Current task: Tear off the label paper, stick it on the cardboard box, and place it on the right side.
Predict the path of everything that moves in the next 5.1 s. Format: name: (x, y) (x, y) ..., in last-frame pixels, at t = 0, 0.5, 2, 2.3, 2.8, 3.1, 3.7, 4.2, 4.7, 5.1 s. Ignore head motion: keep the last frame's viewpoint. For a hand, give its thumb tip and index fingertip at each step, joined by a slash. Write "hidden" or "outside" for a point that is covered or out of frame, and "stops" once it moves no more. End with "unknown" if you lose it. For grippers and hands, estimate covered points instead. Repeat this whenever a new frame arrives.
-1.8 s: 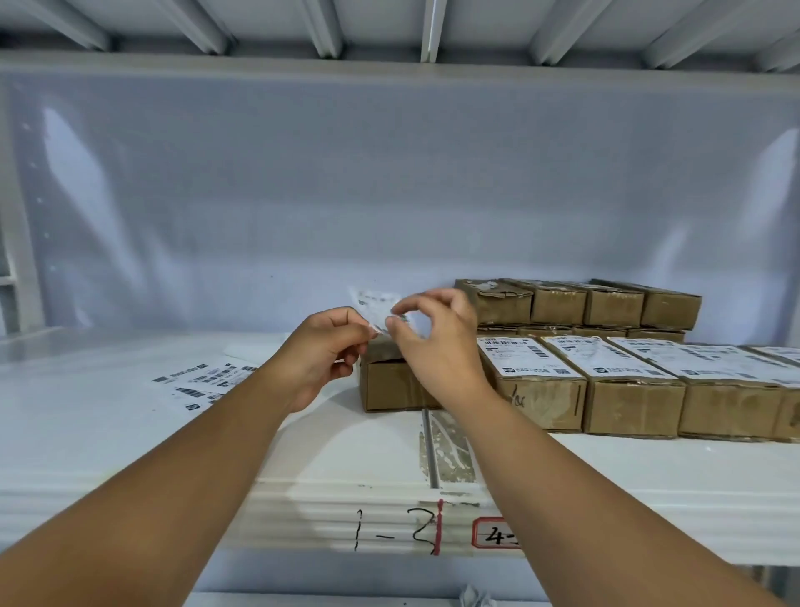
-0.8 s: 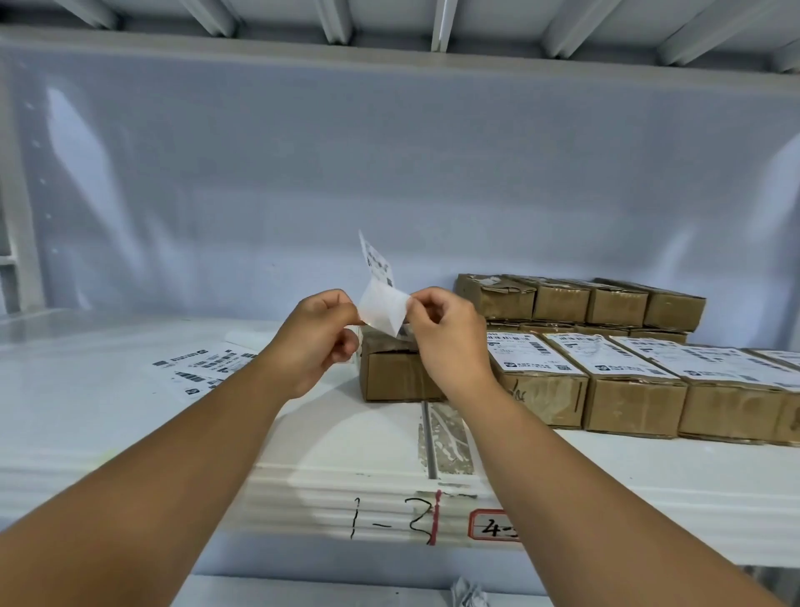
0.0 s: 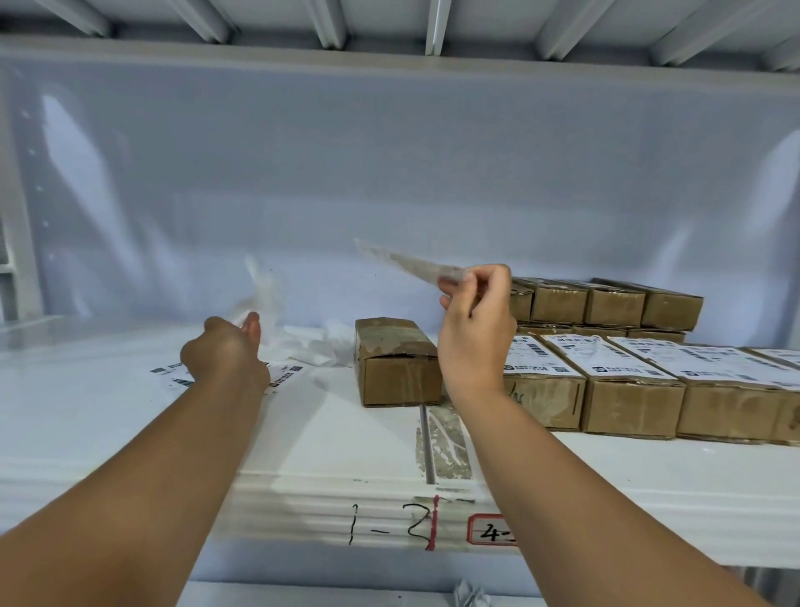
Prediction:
white printed shipping label: (412, 264) (400, 268) (388, 308) (391, 320) (389, 320) (389, 321) (389, 323) (389, 321) (390, 325) (389, 336)
translucent white backing paper: (259, 294) (307, 308) hidden hidden hidden hidden hidden hidden hidden hidden
left hand: (228, 322)/(229, 328) (290, 290)/(295, 289) (366, 309)/(370, 307) (377, 313)/(377, 317) (379, 325)/(379, 321) (379, 326)/(378, 320) (379, 327)/(378, 323) (378, 336)/(379, 327) (378, 334)/(385, 336) (373, 326)/(382, 332)
right hand: (470, 273)/(462, 277) (426, 307)/(418, 277) (419, 312)/(408, 310) (418, 321)/(407, 316) (411, 328)/(402, 324) (409, 327)/(402, 323) (411, 329)/(402, 321) (406, 335)/(399, 327) (408, 336)/(395, 342) (406, 330)/(393, 334)

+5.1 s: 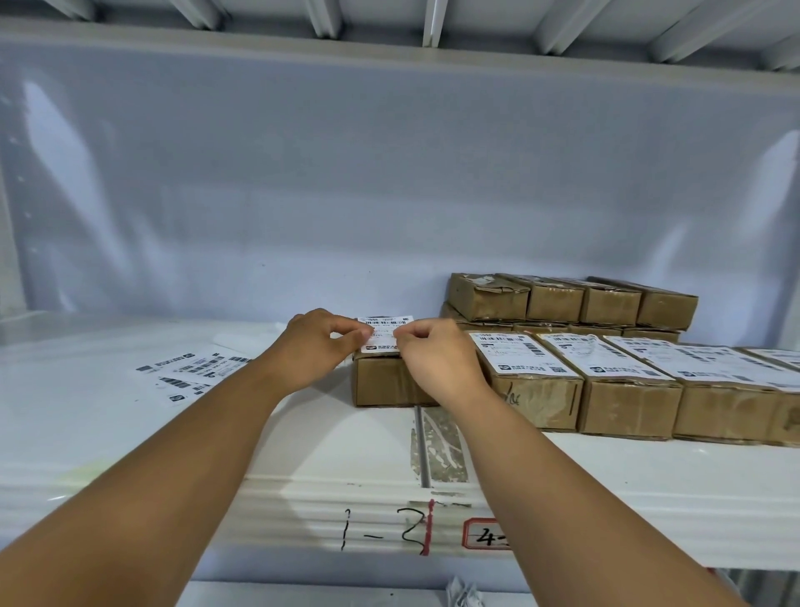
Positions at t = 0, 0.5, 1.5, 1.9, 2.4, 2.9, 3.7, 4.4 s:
brown cardboard box: (386, 373) (386, 378) (380, 392) (365, 384) (369, 384) (413, 389) (450, 378) (517, 365)
white printed shipping label: (384, 334) (385, 343) (382, 354) (364, 346) (370, 346) (408, 343) (449, 342) (517, 329)
left hand: (367, 324)/(376, 330) (358, 337)/(378, 333) (382, 346)/(390, 333) (331, 326)/(357, 327) (351, 307)/(353, 328) (403, 350)/(401, 327) (422, 365)/(433, 345) (459, 331)/(453, 339)
right hand: (401, 329)/(387, 332) (400, 324)/(391, 322) (385, 352)/(388, 322) (400, 366)/(368, 314) (409, 315)/(385, 310) (397, 337)/(415, 347) (427, 361)/(470, 347) (491, 337)/(489, 342)

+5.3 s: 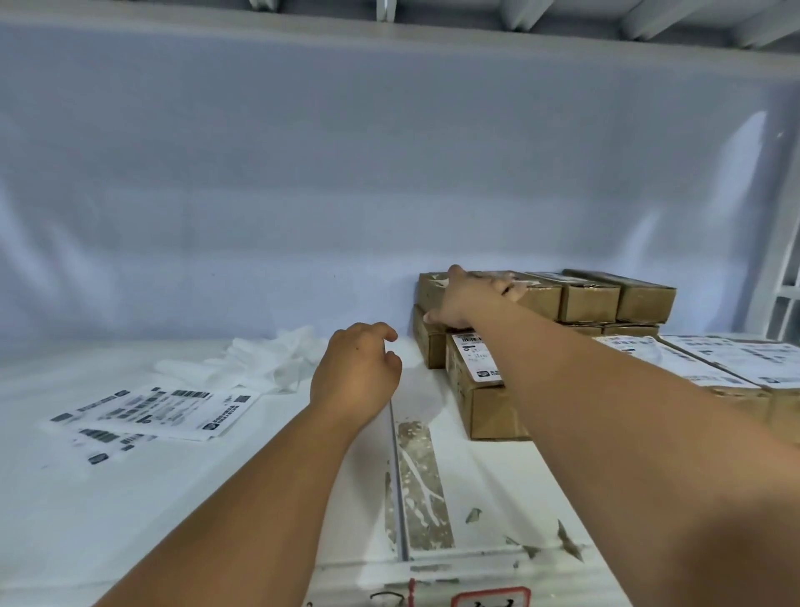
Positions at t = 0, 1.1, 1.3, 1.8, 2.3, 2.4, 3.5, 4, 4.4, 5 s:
brown cardboard box with torn label residue: (444, 297) (365, 349) (366, 402) (365, 407) (374, 414) stops
white printed shipping label: (181, 411) (181, 411) (181, 411) (181, 411) (181, 411) (160, 420) (333, 326) (363, 265) (377, 278) (382, 286)
left hand: (382, 345)/(393, 326) (326, 334)/(359, 340) (332, 381)/(345, 377) (240, 408)/(248, 377) (233, 419)/(219, 421) (285, 421)/(249, 422) (308, 331)/(317, 325) (325, 297)/(339, 300) (346, 327)/(356, 314) (346, 323)/(362, 317)
right hand: (433, 311)/(460, 272) (327, 386)/(368, 327) (342, 434)/(365, 382) (364, 425)/(372, 367) (372, 434)/(374, 368) (374, 434)/(375, 371) (359, 347)/(361, 337) (393, 303)/(383, 297) (412, 310)/(387, 299) (390, 317)/(392, 295)

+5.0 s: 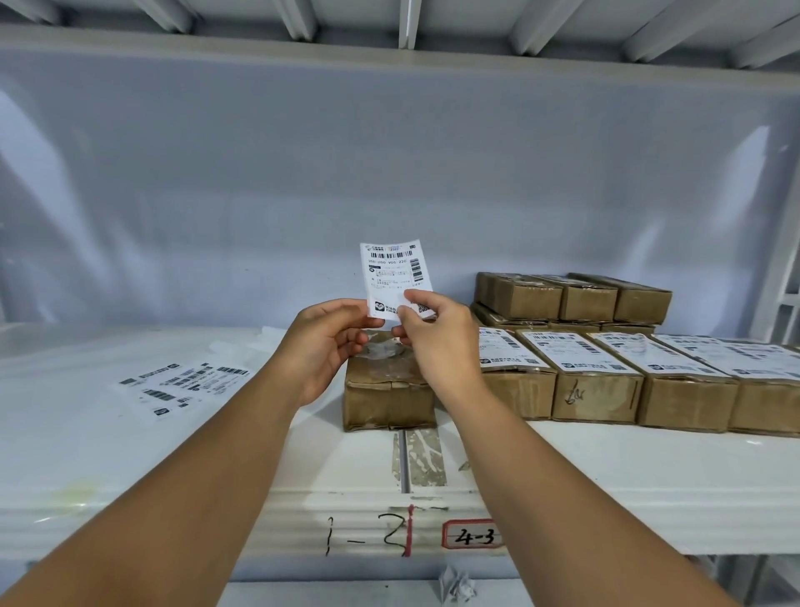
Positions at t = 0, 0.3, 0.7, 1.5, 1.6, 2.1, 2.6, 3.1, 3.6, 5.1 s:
white printed shipping label: (396, 279) (396, 279) (396, 285) (368, 276) (360, 277) (347, 294) (365, 283) (374, 280) (404, 246) (375, 286)
translucent white backing paper: hidden hidden hidden hidden hidden (341, 290) (357, 294) (310, 306) (288, 306) hidden
left hand: (365, 309)/(379, 304) (369, 318)/(380, 306) (372, 318)/(382, 310) (372, 323)/(384, 320) (373, 323)/(385, 319) (374, 313)/(381, 316) (341, 308)/(346, 308) (268, 324)/(282, 325) (265, 335)/(272, 326) (360, 305)/(367, 300)
right hand: (402, 306)/(405, 288) (397, 306)/(403, 287) (399, 307)/(399, 291) (395, 312)/(390, 306) (389, 312)/(383, 308) (374, 313)/(370, 310) (418, 288)/(402, 296) (449, 274)/(434, 283) (435, 278)/(432, 272) (398, 280)/(403, 279)

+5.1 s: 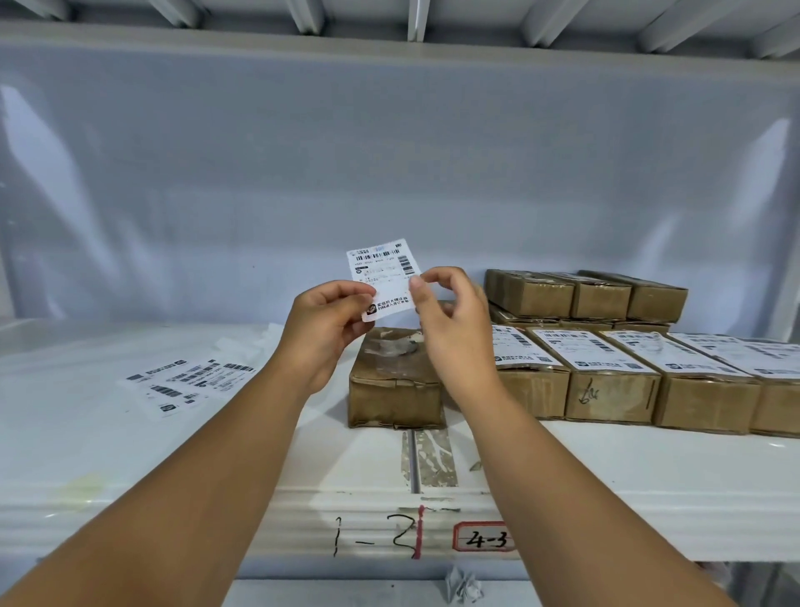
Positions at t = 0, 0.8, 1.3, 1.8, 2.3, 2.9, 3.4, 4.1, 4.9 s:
white printed shipping label: (385, 279) (398, 305) (392, 324) (398, 333) (398, 333) (397, 339) stops
left hand: (368, 300)/(375, 295) (372, 315)/(386, 308) (355, 320)/(376, 318) (376, 334)/(386, 332) (392, 349)/(394, 343) (391, 351)/(399, 353) (389, 350)/(380, 310) (388, 346)/(377, 313) (390, 350)/(388, 324)
right hand: (407, 275)/(413, 274) (422, 314)/(407, 301) (422, 327)/(400, 314) (418, 325)/(402, 313) (421, 323)/(402, 307) (409, 338)/(402, 312) (407, 343)/(394, 325) (413, 331)/(405, 321) (419, 342)/(410, 332)

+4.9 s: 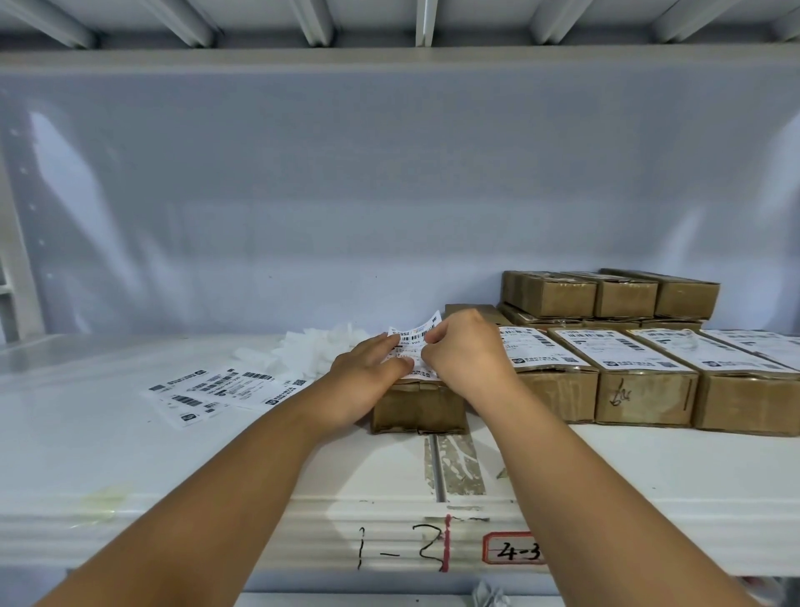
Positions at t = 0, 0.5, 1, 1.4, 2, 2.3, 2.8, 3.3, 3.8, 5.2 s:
brown cardboard box with torn label residue: (419, 395) (419, 395) (419, 395) (411, 393) (411, 393) (412, 393) (407, 389) (408, 388) (404, 390) (453, 386)
white printed shipping label: (414, 347) (413, 350) (411, 355) (402, 359) (406, 351) (405, 349) (408, 355) (408, 355) (406, 357) (450, 349)
left hand: (408, 354)/(405, 329) (409, 362)/(414, 335) (409, 358)/(413, 333) (395, 335)/(410, 326) (422, 374)/(440, 357) (420, 377)/(453, 363) (392, 350)/(411, 352) (395, 355)/(404, 328) (401, 340)/(395, 319) (429, 360)/(433, 349)
right hand: (437, 346)/(428, 336) (428, 346)/(434, 350) (436, 352)/(429, 359) (436, 363)/(396, 337) (447, 353)/(416, 330) (448, 356)/(415, 334) (431, 354)/(410, 346) (425, 353)/(411, 349) (428, 353)/(427, 343) (468, 343)/(489, 363)

